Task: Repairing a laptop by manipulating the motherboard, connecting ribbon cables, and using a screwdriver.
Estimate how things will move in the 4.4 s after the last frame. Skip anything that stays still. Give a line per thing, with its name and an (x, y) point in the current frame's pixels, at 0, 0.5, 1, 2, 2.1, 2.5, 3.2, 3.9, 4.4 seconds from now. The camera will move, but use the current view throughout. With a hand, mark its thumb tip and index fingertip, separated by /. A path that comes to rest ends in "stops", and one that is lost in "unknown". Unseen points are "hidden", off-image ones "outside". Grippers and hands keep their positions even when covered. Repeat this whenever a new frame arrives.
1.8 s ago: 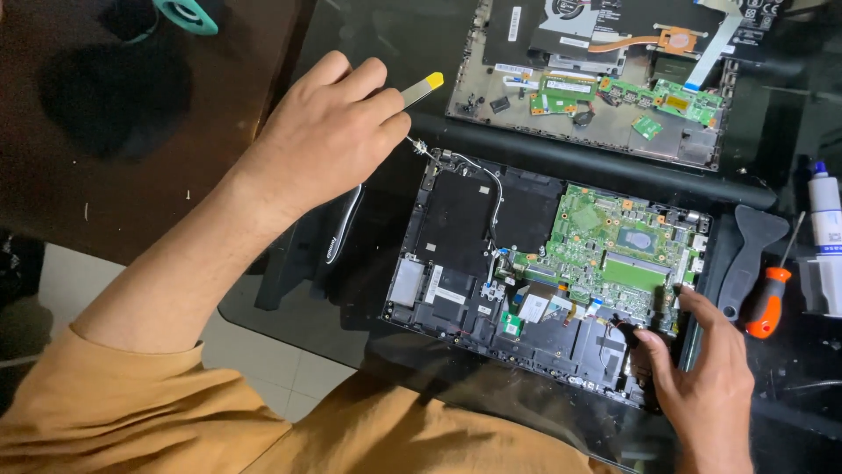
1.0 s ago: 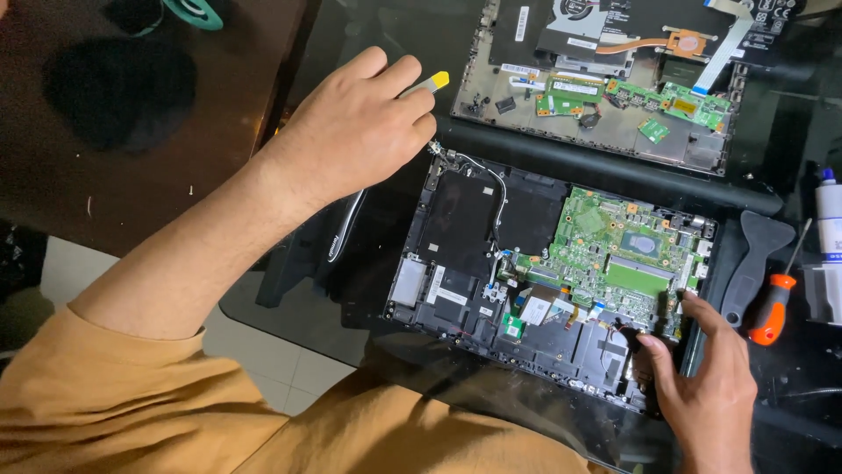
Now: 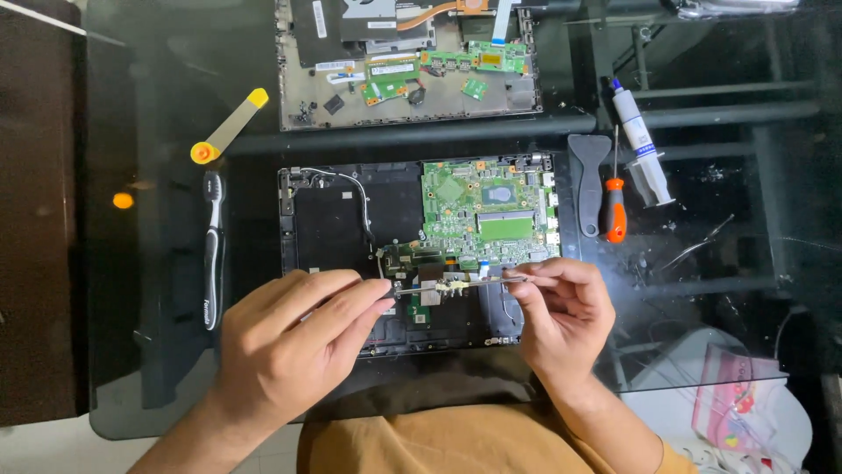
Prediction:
black-handled screwdriver with screws stuck on its shaft: (418, 290) (414, 293) (409, 295) (412, 304) (411, 304) (411, 304) (192, 218) (210, 188) (217, 183)
left hand: (383, 294)/(379, 290) (382, 298)/(377, 291) (377, 303)/(372, 293) (363, 326)/(360, 300) (362, 325)/(358, 299) (361, 321)/(358, 298) (164, 221)/(147, 222) (187, 176)/(162, 190) (172, 162)/(168, 195)
right hand: (513, 284)/(538, 273) (516, 285)/(525, 282) (507, 280)/(515, 280) (512, 296)/(530, 273) (516, 294)/(529, 278) (516, 290)/(519, 287) (534, 280)/(547, 248) (522, 282)/(536, 248) (521, 285)/(537, 249)

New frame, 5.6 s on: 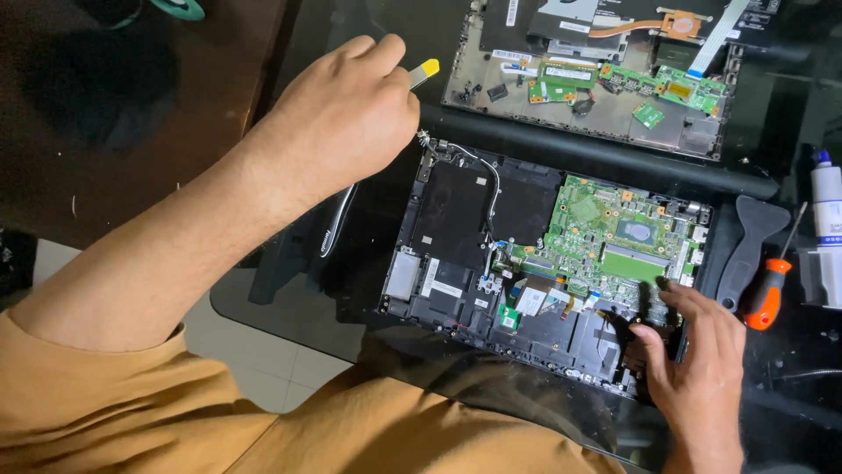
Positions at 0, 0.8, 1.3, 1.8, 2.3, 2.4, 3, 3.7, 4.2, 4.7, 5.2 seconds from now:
black-handled screwdriver with screws stuck on its shaft: (421, 134) (430, 135) (433, 139) (437, 142) (433, 138) (432, 138) (424, 136) (538, 294) (534, 294) (565, 315) (566, 315)
left hand: (373, 87)/(369, 120) (407, 83)/(395, 112) (413, 79)/(413, 115) (414, 78)/(405, 119) (393, 75)/(391, 119) (439, 110)/(393, 114) (375, 94)/(378, 126) (509, 290)/(505, 281) (511, 295)/(507, 280) (539, 317)/(528, 301) (545, 324)/(535, 302)
right hand: (632, 329)/(666, 300) (634, 329)/(666, 300) (636, 328)/(666, 300) (637, 324)/(670, 297) (637, 323)/(669, 296) (637, 324)/(669, 296) (640, 324)/(671, 296) (672, 347)/(683, 315) (686, 318)/(686, 323) (602, 330)/(621, 330) (620, 340)/(636, 327)

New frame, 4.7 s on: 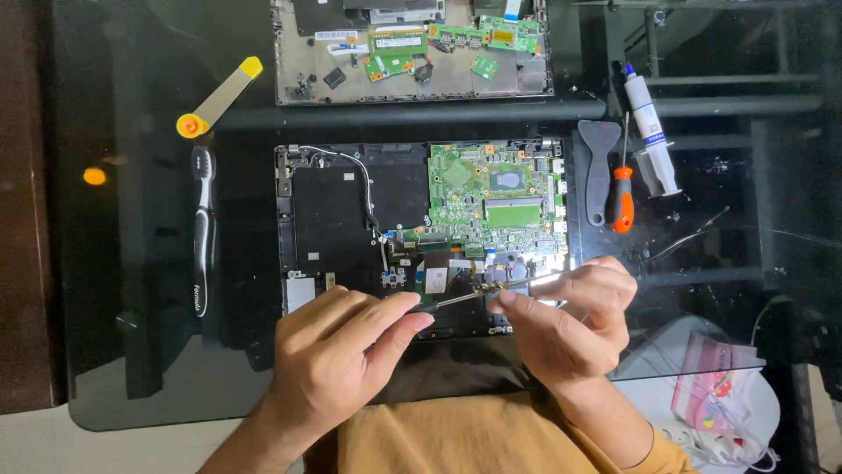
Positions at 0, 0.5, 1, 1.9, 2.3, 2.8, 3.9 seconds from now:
left hand: (427, 312)/(412, 301) (436, 317)/(417, 300) (440, 320)/(422, 304) (434, 313)/(423, 297) (409, 304)/(406, 297) (414, 307)/(412, 299) (418, 317)/(405, 302)
right hand: (490, 299)/(505, 294) (507, 305)/(517, 286) (507, 288)/(520, 287) (538, 292)/(528, 295) (597, 273)/(614, 266) (567, 272)/(570, 274) (560, 277)/(562, 278)

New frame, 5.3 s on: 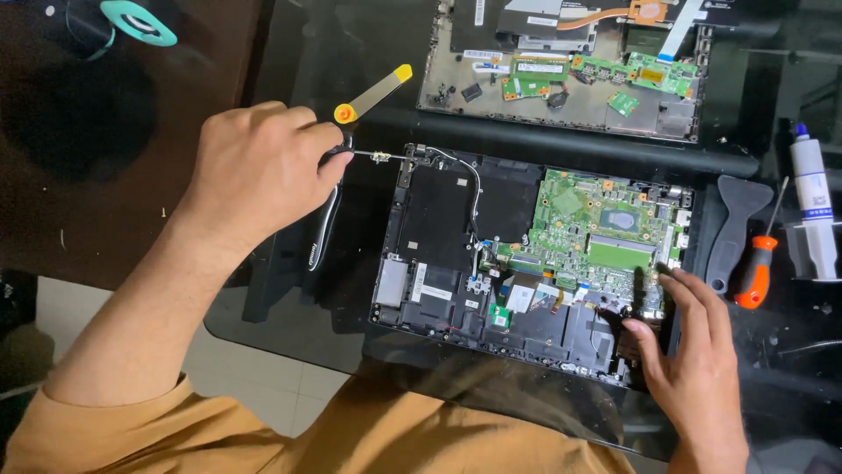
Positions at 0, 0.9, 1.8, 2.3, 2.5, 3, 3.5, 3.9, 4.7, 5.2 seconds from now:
black-handled screwdriver with screws stuck on its shaft: (360, 153) (408, 153) (415, 152) (411, 147) (406, 148) (407, 151) (405, 152) hidden hidden hidden
left hand: (342, 147)/(325, 144) (357, 110)/(366, 149) (380, 106)/(388, 141) (373, 94)/(378, 128) (366, 95)/(364, 129) (361, 94)/(367, 130) (364, 86)/(365, 132) (386, 101)/(379, 138) (376, 95)/(366, 136) (375, 106)/(364, 146)

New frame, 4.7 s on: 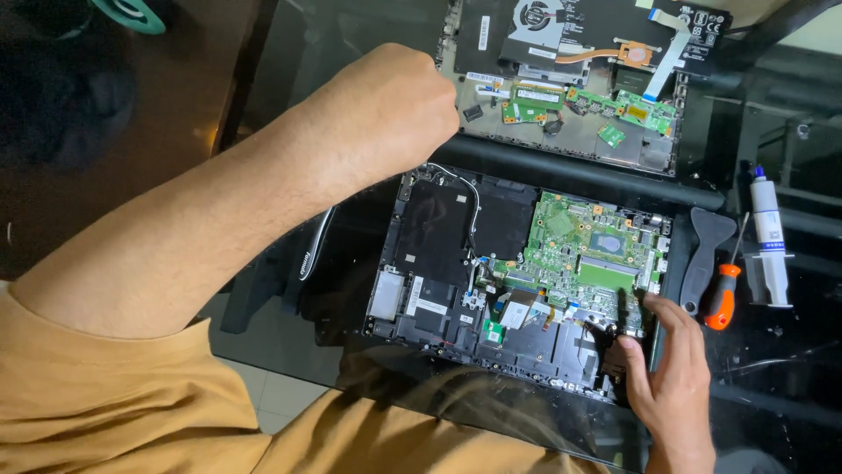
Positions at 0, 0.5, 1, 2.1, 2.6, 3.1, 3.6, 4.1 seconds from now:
black-handled screwdriver with screws stuck on its shaft: hidden hidden (490, 255) (506, 320) (492, 322) stops
left hand: (392, 108)/(380, 147) (392, 119)/(379, 158) (460, 257)/(438, 265) (485, 325)/(465, 327) (457, 326)/(450, 316) (462, 324)/(458, 312) (463, 324)/(457, 312) (468, 323)/(465, 309)
right hand: (623, 339)/(651, 303) (624, 339)/(650, 303) (618, 342)/(660, 320) (561, 332)/(563, 326) (617, 326)/(625, 321) (606, 324)/(614, 321) (604, 323)/(608, 323) (585, 350)/(596, 306)

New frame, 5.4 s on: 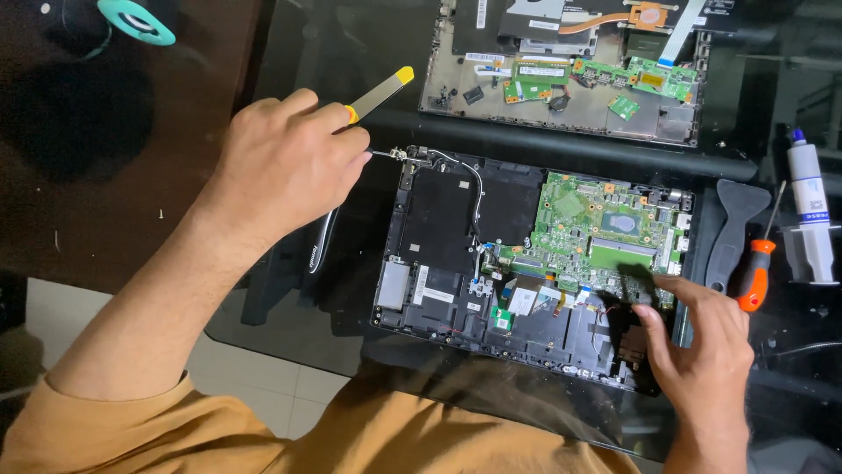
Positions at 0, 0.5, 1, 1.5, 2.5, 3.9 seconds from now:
black-handled screwdriver with screws stuck on its shaft: (378, 153) (386, 151) (420, 148) (425, 144) (425, 146) (433, 153)
wide ribbon cable with white label: hidden hidden (533, 300) (526, 325) (543, 292) (535, 300)
left hand: (358, 138)/(341, 153) (355, 127)/(337, 165) (379, 121)/(374, 148) (371, 109)/(359, 145) (363, 104)/(366, 128) (373, 129)/(379, 144)
right hand: (639, 307)/(662, 288) (639, 307)/(662, 290) (508, 358)/(529, 300) (523, 351)/(520, 336) (570, 284)/(571, 283) (606, 322)/(607, 301)

